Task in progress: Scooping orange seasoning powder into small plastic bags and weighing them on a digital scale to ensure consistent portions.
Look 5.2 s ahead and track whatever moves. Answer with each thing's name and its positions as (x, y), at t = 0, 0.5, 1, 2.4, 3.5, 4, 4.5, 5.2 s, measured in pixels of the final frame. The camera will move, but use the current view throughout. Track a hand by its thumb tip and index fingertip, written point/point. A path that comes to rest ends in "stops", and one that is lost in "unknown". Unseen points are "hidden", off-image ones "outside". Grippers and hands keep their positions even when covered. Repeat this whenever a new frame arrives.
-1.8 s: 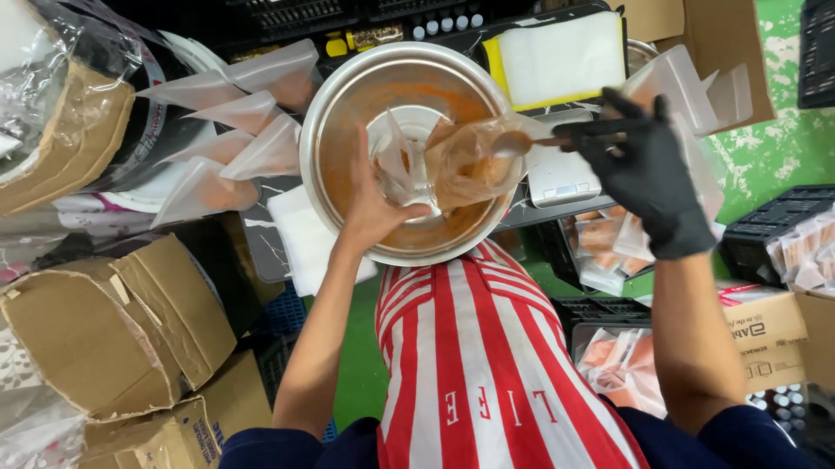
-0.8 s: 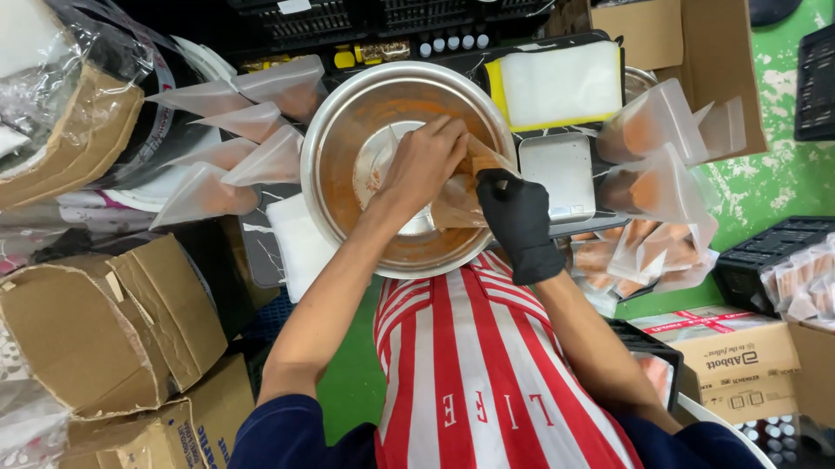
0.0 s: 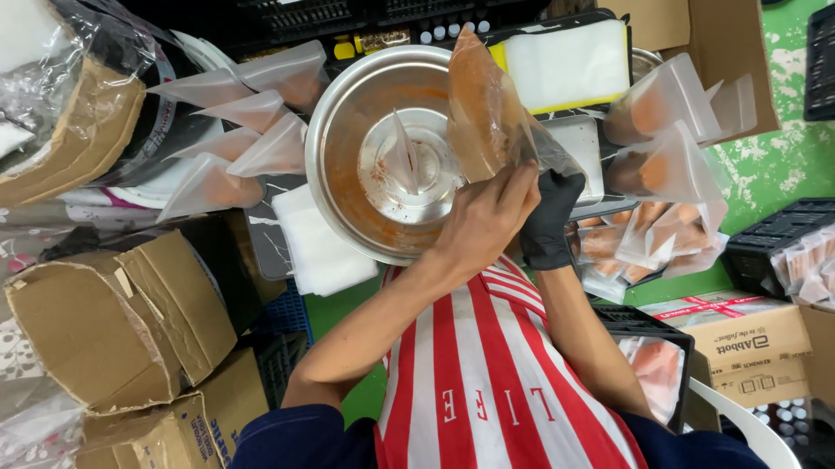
metal spoon: (497, 128) hidden hidden (613, 154) (582, 130) hidden hidden (574, 120)
large powder-stained plastic bag: (493, 115) (468, 115) (463, 139) (480, 141) (480, 141) (473, 143) (480, 153) (493, 146)
small frosted zip pouch: (402, 155) (402, 155) (402, 155) (421, 142) (405, 146) (407, 135) (407, 135) (416, 140)
left hand: (536, 178)/(534, 172) (540, 174)/(542, 163) (505, 132)/(504, 124) (435, 176)/(403, 106) (421, 186)/(371, 130) (437, 178)/(441, 189) (447, 164)/(447, 178) (454, 191)/(375, 122)
right hand: (515, 168)/(517, 166) (512, 158)/(517, 148) (510, 156)/(509, 142) (688, 141)/(644, 148) (609, 125)/(592, 112) (483, 136)/(482, 134) (525, 126)/(509, 126) (595, 97)/(577, 105)

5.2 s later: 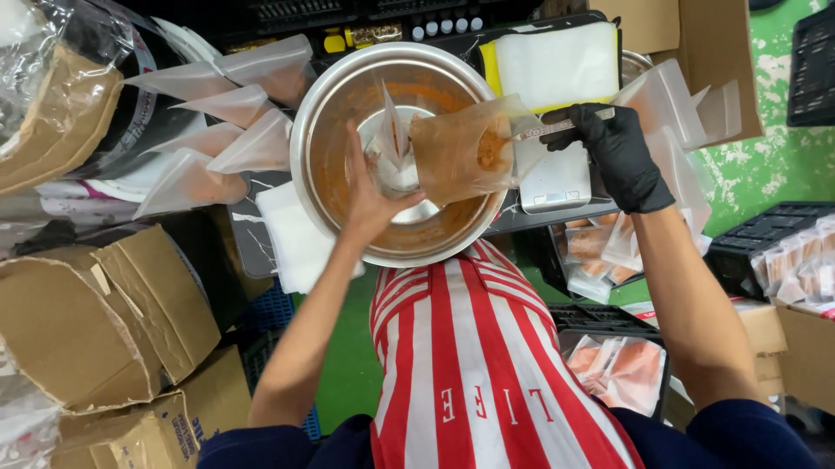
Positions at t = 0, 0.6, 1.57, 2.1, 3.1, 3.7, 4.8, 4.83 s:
metal spoon: (548, 129) (602, 134) (529, 123) (515, 135) hidden (542, 138) hidden hidden
small frosted zip pouch: (393, 143) (407, 135) (395, 137) (393, 139) (393, 139) (396, 145) (418, 154) (416, 152)
left hand: (430, 196)/(350, 124) (434, 167)/(396, 103) (428, 170)/(375, 103) (441, 215)/(380, 187) (428, 174)/(431, 181) (428, 193)/(359, 142) (450, 194)/(404, 113) (450, 193)/(402, 112)
right hand: (568, 108)/(551, 114) (664, 109)/(654, 125) (557, 123)/(542, 109) (517, 121)/(515, 128) (486, 152)/(477, 158) (572, 125)/(559, 127) (449, 171)/(443, 167) (437, 177)/(436, 173)

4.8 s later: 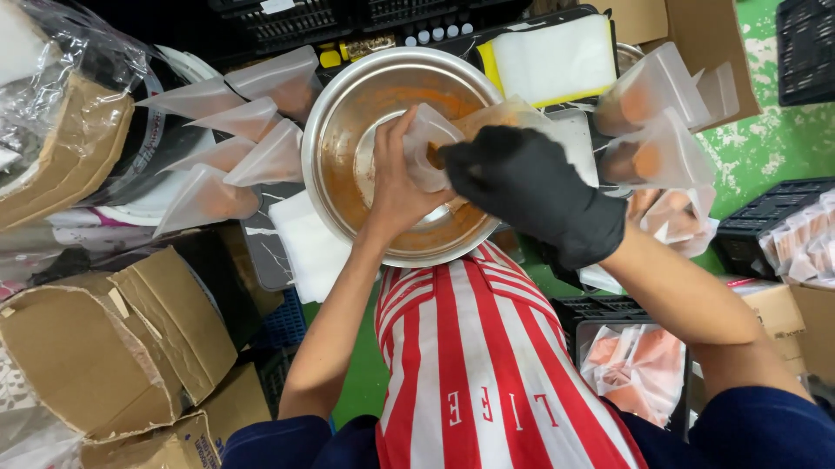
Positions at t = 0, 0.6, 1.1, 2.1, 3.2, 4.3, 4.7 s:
metal spoon: hidden (534, 135) (543, 137) (558, 140) (508, 121) (521, 160) (549, 149)
large powder-stained plastic bag: (496, 117) (496, 117) (486, 145) (487, 162) (487, 162) (482, 169) (478, 169)
small frosted zip pouch: (429, 149) (409, 144) (409, 144) (411, 150) (410, 142) (401, 147) (401, 147)
left hand: (466, 186)/(415, 109) (436, 205)/(377, 166) (417, 171)/(427, 180) (443, 194)/(367, 116) (439, 172)/(381, 111) (442, 170)/(444, 180) (425, 193)/(383, 176)
right hand: (458, 166)/(457, 162) (544, 139)/(523, 132) (477, 155)/(473, 155) (594, 117)/(575, 120) (536, 138)/(519, 117) (524, 148)/(519, 167) (586, 131)/(565, 136)

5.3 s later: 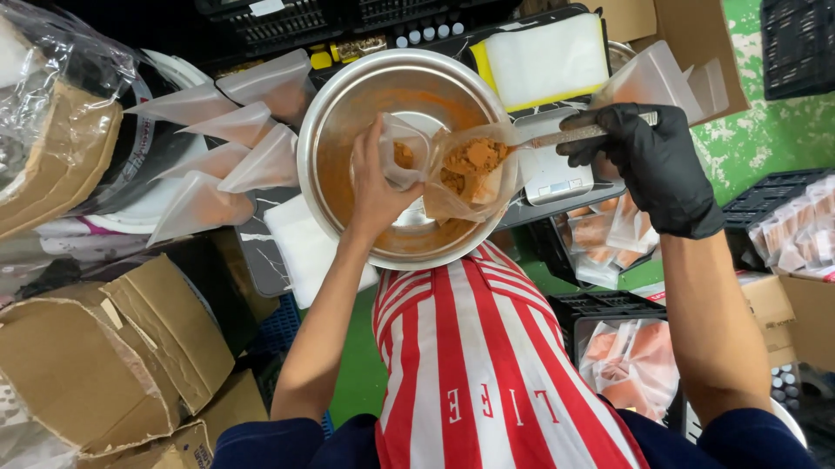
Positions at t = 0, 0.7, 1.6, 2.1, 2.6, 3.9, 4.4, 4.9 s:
metal spoon: (558, 138) (499, 134) hidden hidden (518, 159) (539, 145) (429, 166) (726, 97)
large powder-stained plastic bag: (471, 172) (471, 172) (462, 170) (474, 172) (476, 160) (488, 137) stops
small frosted zip pouch: (404, 152) (396, 150) (386, 149) (386, 149) (386, 149) (411, 165) (405, 161) (614, 202)
left hand: (424, 181)/(379, 115) (418, 182)/(367, 117) (421, 185)/(420, 190) (429, 180)/(430, 184) (426, 169)/(439, 168) (436, 189)/(390, 125) (423, 192)/(376, 123) (591, 257)/(604, 116)
right hand: (597, 112)/(572, 126) (527, 156)/(501, 139) (480, 180)/(468, 170) (477, 180)/(474, 188) (530, 150)/(516, 152) (596, 113)/(570, 123) (451, 186)/(435, 169) (788, 110)/(775, 113)

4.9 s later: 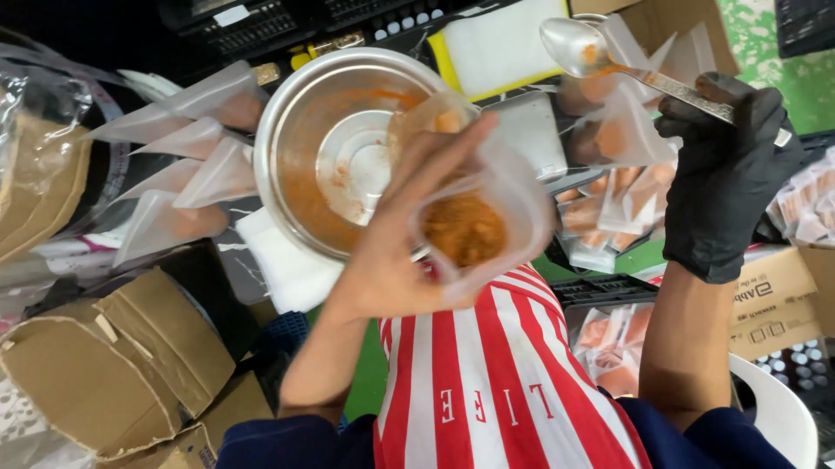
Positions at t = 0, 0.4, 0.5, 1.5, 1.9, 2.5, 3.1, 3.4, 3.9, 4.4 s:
metal spoon: (659, 82) (767, 86) (766, 86) (753, 74) (753, 93) (747, 182) (624, 182) (553, 175) (512, 175) (500, 164)
small frosted zip pouch: (480, 221) (570, 130) (558, 131) (577, 128) (574, 125) (622, 162) (532, 185) (464, 201) (366, 195) (294, 176)
left hand: (498, 269)/(475, 130) (556, 165)/(556, 82) (555, 161)/(536, 100) (487, 259)/(473, 232) (575, 175)/(554, 90) (546, 168)/(557, 131) (446, 217)/(455, 149) (386, 225)/(391, 168) (318, 214)/(305, 166) (306, 218)/(267, 178)
right hand: (722, 93)/(711, 96) outside/(810, 96) outside/(821, 95) outside/(791, 75) outside/(826, 110) outside/(781, 186) (726, 142)/(694, 178) (649, 150)/(646, 182) (605, 170)/(629, 158) (545, 171)/(511, 171)

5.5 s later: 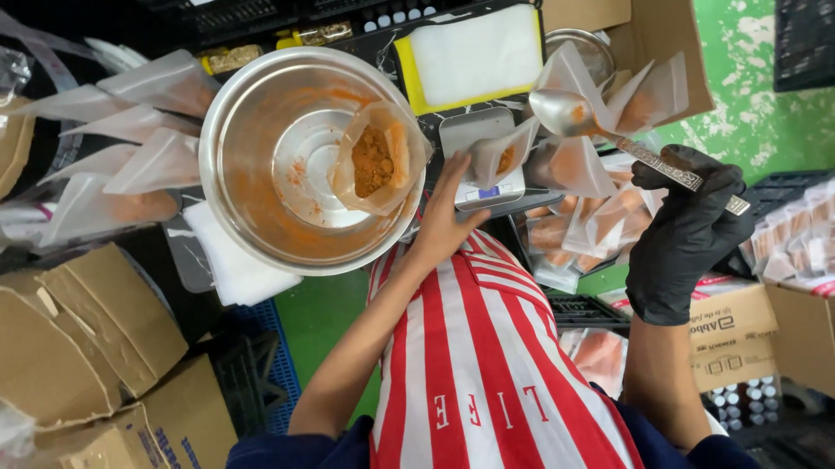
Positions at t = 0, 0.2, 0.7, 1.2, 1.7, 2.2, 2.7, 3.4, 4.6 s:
metal spoon: (635, 150) (633, 136) (656, 149) (662, 152) (641, 172) (490, 159) (377, 150) (369, 158) (393, 167)
large powder-stained plastic bag: (380, 158) (380, 158) (380, 158) (380, 158) (380, 158) (369, 158) (354, 158) (351, 171) (365, 167)
small frosted zip pouch: (502, 155) (503, 153) (503, 153) (505, 162) (516, 191) (275, 279) (280, 163) (284, 167) (291, 153)
left hand: (486, 212)/(468, 157) (466, 241)/(456, 208) (489, 199)/(479, 184) (498, 220)/(492, 157) (510, 231)/(526, 160) (317, 310)/(261, 223) (300, 182)/(254, 135) (305, 189)/(256, 136) (310, 170)/(261, 125)
right hand: (733, 172)/(676, 162) (737, 151)/(677, 145) (762, 170)/(697, 163) (760, 189)/(711, 176) (742, 196)/(705, 210) (372, 141)/(380, 137) (376, 144)/(373, 140) (365, 141)/(361, 137) (388, 156)/(383, 159)

